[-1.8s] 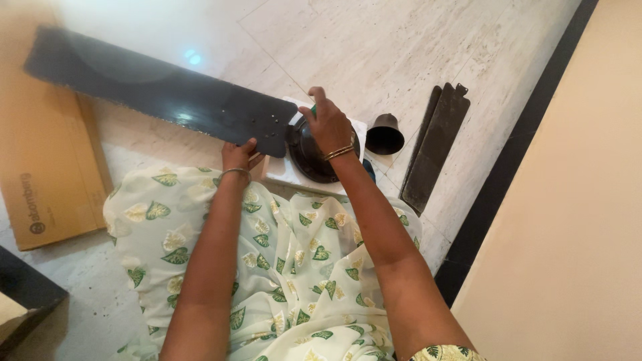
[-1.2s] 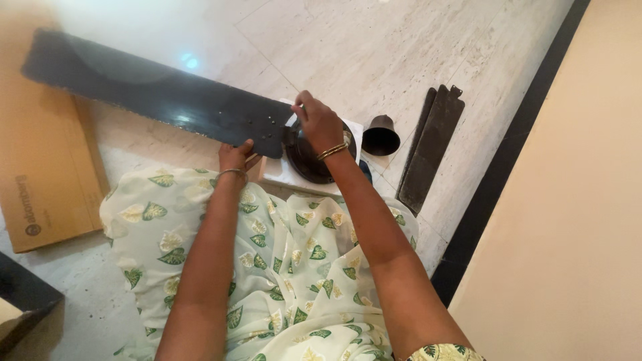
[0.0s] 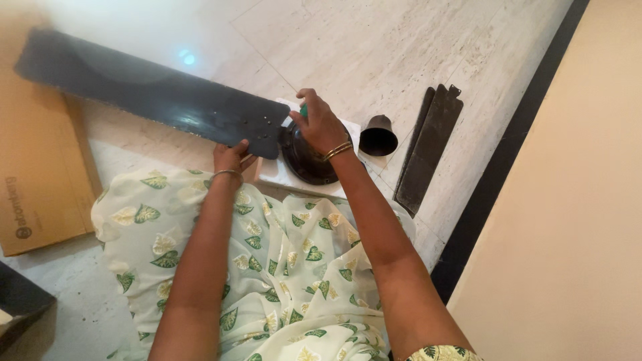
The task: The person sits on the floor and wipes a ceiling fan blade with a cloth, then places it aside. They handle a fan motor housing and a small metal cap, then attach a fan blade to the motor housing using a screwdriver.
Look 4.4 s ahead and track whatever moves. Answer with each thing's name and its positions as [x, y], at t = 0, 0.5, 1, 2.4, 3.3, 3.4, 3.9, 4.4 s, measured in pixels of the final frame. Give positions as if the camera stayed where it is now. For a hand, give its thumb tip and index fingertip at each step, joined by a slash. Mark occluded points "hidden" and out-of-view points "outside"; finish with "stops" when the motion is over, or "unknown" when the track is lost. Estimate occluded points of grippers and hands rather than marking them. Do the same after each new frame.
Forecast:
right hand: [292, 112]/[301, 97] [300, 114]/[304, 101] [303, 115]/[309, 95] [289, 110]/[308, 114] [295, 114]/[305, 110] [296, 114]/[306, 106] [287, 109]/[301, 103] [296, 117]/[297, 119]

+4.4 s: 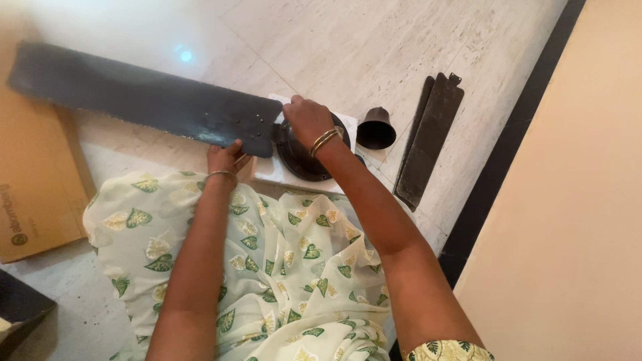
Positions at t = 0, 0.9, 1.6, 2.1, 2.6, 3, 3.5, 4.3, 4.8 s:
green-handled screwdriver: [298, 112] [306, 122] [299, 130] hidden hidden hidden hidden hidden hidden
right hand: [291, 113]/[292, 115] [301, 129]/[303, 120] [297, 137]/[298, 129] [289, 131]/[287, 131] [265, 144]/[270, 146] [282, 127]/[292, 119] [277, 126]/[287, 120] [283, 134]/[290, 125] [287, 132]/[286, 122]

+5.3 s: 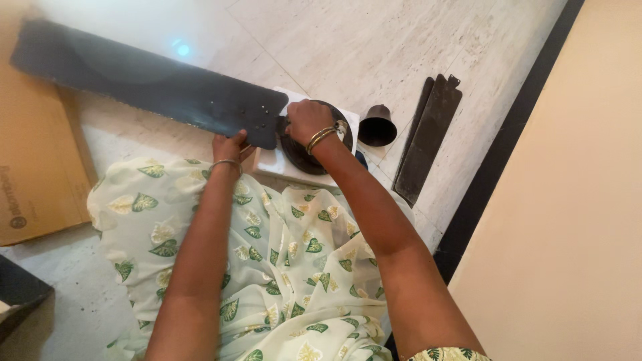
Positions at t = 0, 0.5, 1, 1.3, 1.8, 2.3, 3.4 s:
right hand: [288, 131]/[297, 120] [294, 126]/[296, 117] [292, 116]/[293, 116] [290, 132]/[292, 135] [296, 133]/[300, 128] [294, 136]/[301, 134] [305, 125]/[307, 123]

